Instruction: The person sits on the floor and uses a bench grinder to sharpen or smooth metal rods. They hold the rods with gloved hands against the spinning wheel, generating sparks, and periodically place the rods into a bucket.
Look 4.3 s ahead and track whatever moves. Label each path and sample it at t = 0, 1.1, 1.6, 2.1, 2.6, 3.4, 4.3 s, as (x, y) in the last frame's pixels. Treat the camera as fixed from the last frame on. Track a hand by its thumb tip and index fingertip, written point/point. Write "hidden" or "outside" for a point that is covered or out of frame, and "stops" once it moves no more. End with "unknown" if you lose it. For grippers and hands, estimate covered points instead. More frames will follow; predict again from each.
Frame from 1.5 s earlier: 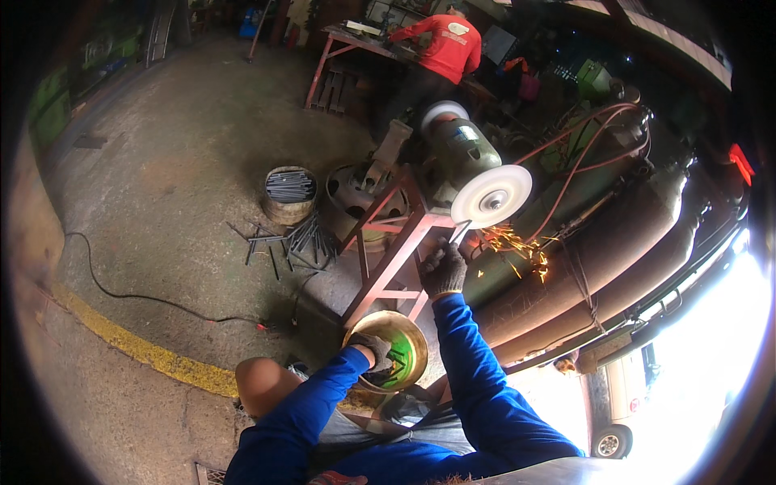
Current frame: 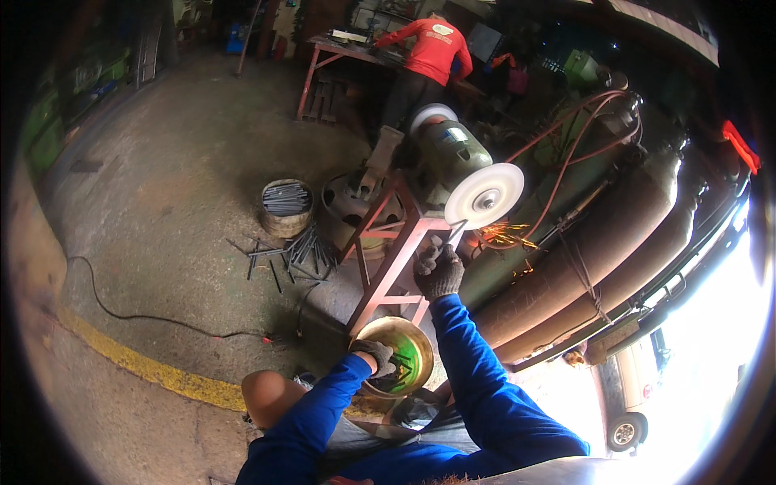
right hand: (448, 244)/(434, 240) (440, 252)/(435, 243) (437, 263)/(441, 249) (435, 259)/(446, 240) (442, 250)/(436, 244) (425, 257)/(427, 251) (441, 248)/(429, 241)

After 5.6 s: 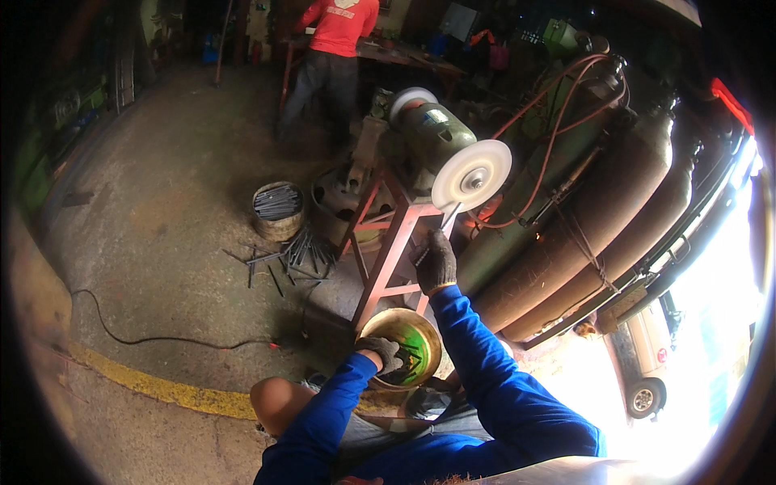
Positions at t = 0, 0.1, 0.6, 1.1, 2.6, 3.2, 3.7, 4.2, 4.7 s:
right hand: (431, 239)/(426, 234) (440, 241)/(434, 237) (413, 249)/(414, 240) (437, 235)/(425, 231) (435, 237)/(427, 233) (428, 246)/(424, 242) (435, 239)/(428, 235) (439, 239)/(431, 236) (431, 240)/(427, 239)

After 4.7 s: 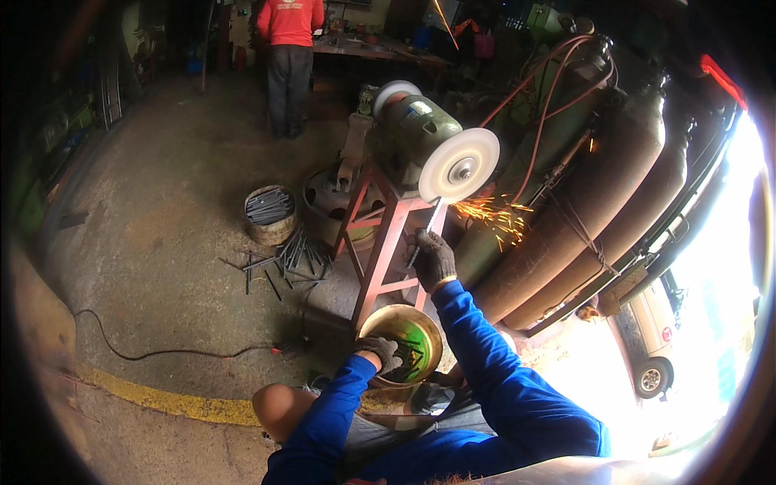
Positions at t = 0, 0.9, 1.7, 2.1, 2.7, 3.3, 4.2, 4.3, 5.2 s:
short metal rod: (433, 218) (434, 216) (448, 210) (459, 214) stops
right hand: (423, 234)/(419, 234) (427, 230)/(418, 225) (446, 230)/(441, 227) (470, 232)/(468, 231) stops

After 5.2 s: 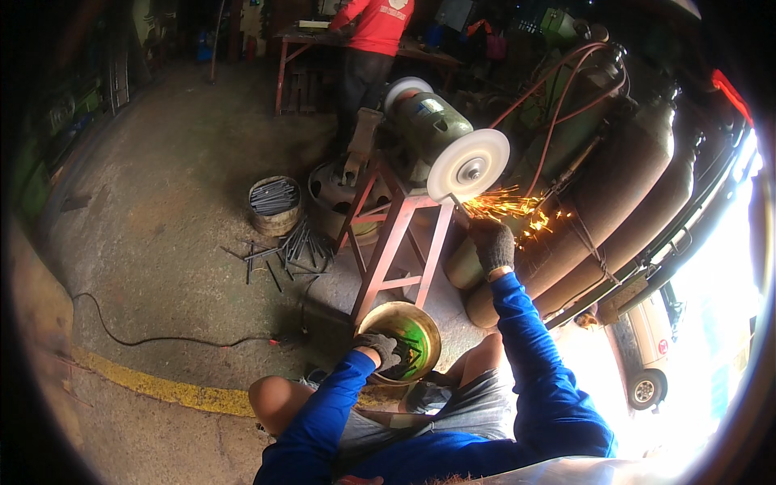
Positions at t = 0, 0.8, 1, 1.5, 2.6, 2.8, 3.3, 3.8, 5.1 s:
short metal rod: (462, 209) (459, 210) (469, 222) (480, 228) (460, 237) (450, 229) (448, 221) stops
right hand: (478, 235)/(474, 229) (474, 233)/(473, 227) (481, 245)/(477, 241) (488, 254)/(479, 249) (468, 248)/(453, 244) (456, 249)/(443, 245) (449, 238)/(440, 228) (441, 233)/(433, 224) (436, 234)/(436, 231)

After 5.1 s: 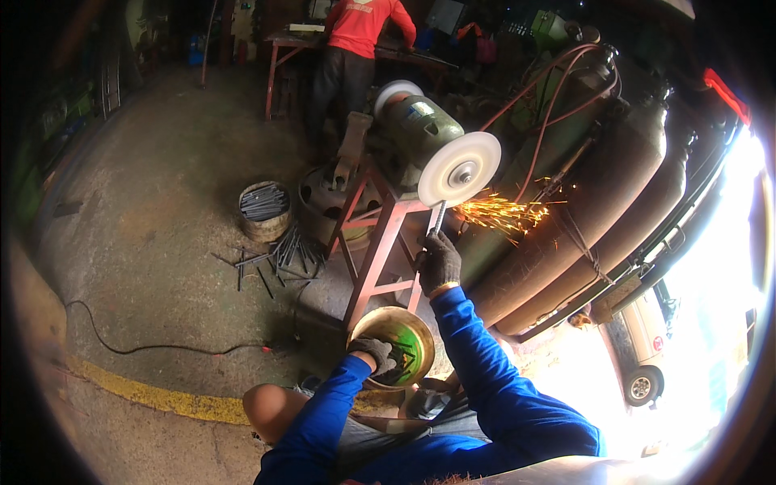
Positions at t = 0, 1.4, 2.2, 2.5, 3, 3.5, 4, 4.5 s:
short metal rod: (438, 221) (450, 215) (427, 249) hidden hidden hidden hidden hidden
short metal rod: hidden hidden hidden hidden hidden (390, 327) (418, 332) (396, 341)
left hand: (394, 362)/(384, 352) (391, 361)/(383, 353) (392, 364)/(383, 354) (380, 369)/(386, 345) (387, 362)/(385, 356) (394, 347)/(386, 350) (413, 358)/(403, 348) (402, 360)/(394, 335)
right hand: (428, 238)/(428, 236) (466, 239)/(461, 232) (445, 284)/(439, 275) (402, 375)/(397, 373) (403, 345)/(400, 342) (413, 341)/(405, 338) (409, 341)/(405, 339) (391, 346)/(386, 349)

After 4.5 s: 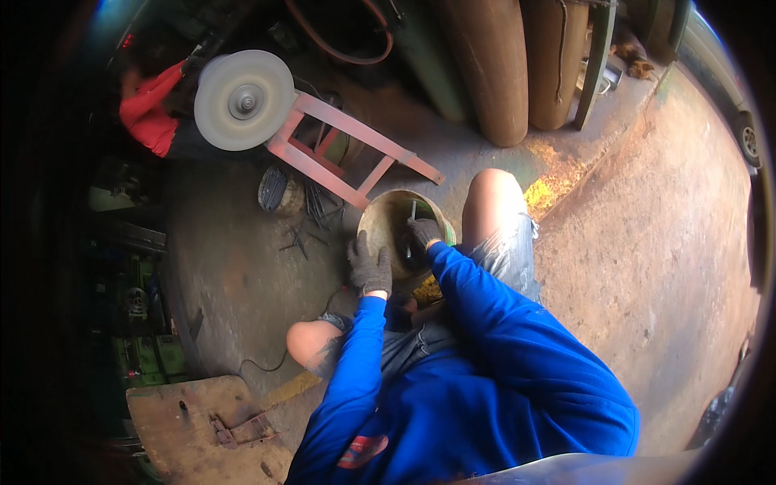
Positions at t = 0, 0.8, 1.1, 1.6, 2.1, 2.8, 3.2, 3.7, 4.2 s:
short metal rod: (413, 213) (412, 199) (414, 190) (412, 190) (375, 174) (297, 151) (275, 142) (299, 115) (296, 121)
left hand: (385, 248)/(362, 231) (364, 253)/(334, 238) (358, 267)/(330, 254) (378, 256)/(369, 240) (384, 275)/(383, 260) (390, 262)/(387, 252) stops
right hand: (408, 223)/(411, 227) (415, 211)/(414, 204) (416, 204)/(415, 198) (415, 204)/(414, 195) (382, 198)/(373, 197) (307, 187)/(305, 167) (284, 167)/(283, 155) (304, 153)/(300, 142) (302, 139)/(297, 136)

